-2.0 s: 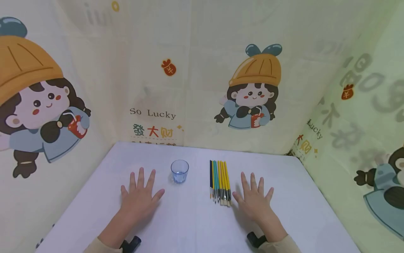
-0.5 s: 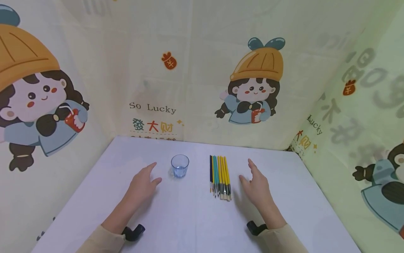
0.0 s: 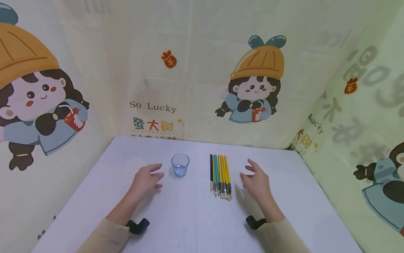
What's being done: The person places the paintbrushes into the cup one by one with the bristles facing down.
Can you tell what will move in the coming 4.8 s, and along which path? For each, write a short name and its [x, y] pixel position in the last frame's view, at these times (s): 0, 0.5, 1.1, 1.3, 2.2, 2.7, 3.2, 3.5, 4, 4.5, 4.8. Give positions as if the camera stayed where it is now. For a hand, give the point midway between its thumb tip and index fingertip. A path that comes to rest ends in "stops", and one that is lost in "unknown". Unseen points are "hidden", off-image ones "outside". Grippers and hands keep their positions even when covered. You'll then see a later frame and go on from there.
left hand: [161, 171] [164, 166] [169, 161] stops
right hand: [245, 168] [241, 167] [236, 165] [234, 164] [229, 165] [227, 164] stops

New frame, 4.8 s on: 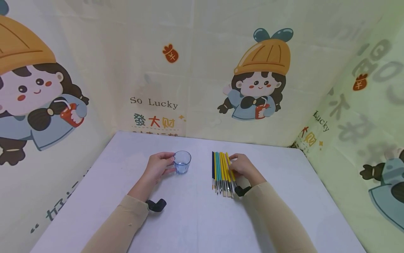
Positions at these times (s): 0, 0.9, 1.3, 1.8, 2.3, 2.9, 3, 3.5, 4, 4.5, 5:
yellow paintbrush: [232, 174] [231, 169] [226, 163] [217, 155] [207, 145] [195, 137] [193, 136] [184, 142] [181, 147] [178, 147] [174, 147]
right hand: [230, 166] [230, 157] [226, 150] [218, 142] [209, 133] [197, 125] [195, 125] [184, 130] [179, 137] [176, 140] [183, 141]

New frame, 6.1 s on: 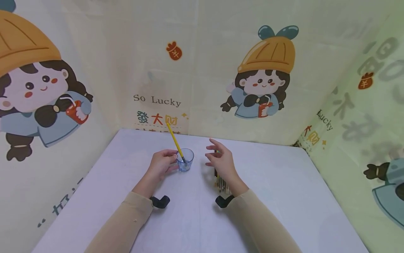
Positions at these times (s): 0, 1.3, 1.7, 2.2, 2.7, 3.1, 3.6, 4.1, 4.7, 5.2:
right hand: [207, 147] [227, 156] [232, 157] [234, 160] [232, 162] [232, 163] [231, 166] [232, 167] [233, 164] [233, 161]

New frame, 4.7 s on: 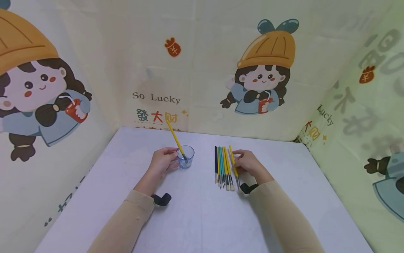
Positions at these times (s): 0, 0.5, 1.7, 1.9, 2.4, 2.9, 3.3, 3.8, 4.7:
yellow paintbrush: [235, 168] [234, 166] [226, 151] [223, 149] [214, 142] [207, 133] [202, 130] [196, 134] [181, 141]
right hand: [233, 160] [233, 158] [227, 141] [224, 138] [215, 132] [210, 123] [205, 120] [197, 125] [187, 135]

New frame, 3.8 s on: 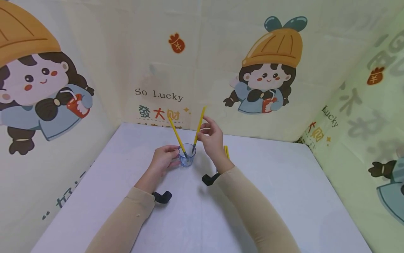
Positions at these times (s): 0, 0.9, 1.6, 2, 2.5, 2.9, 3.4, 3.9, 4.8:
yellow paintbrush: [198, 132] [183, 139] stops
right hand: [199, 123] [190, 133] [198, 135] [204, 137] [210, 140] [215, 141] [223, 143] [228, 146] [231, 156]

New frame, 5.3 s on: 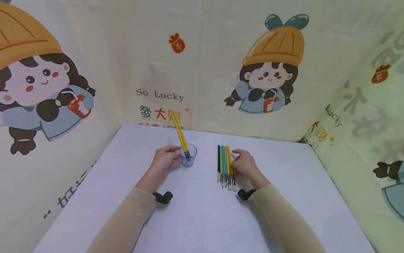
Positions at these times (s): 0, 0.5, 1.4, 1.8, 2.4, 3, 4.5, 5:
yellow paintbrush: [232, 167] [232, 168] [233, 166] [233, 160] [231, 155] [228, 149] [218, 135] [211, 131]
right hand: [232, 159] [231, 162] [233, 158] [233, 152] [233, 147] [229, 142] [219, 129] [213, 124]

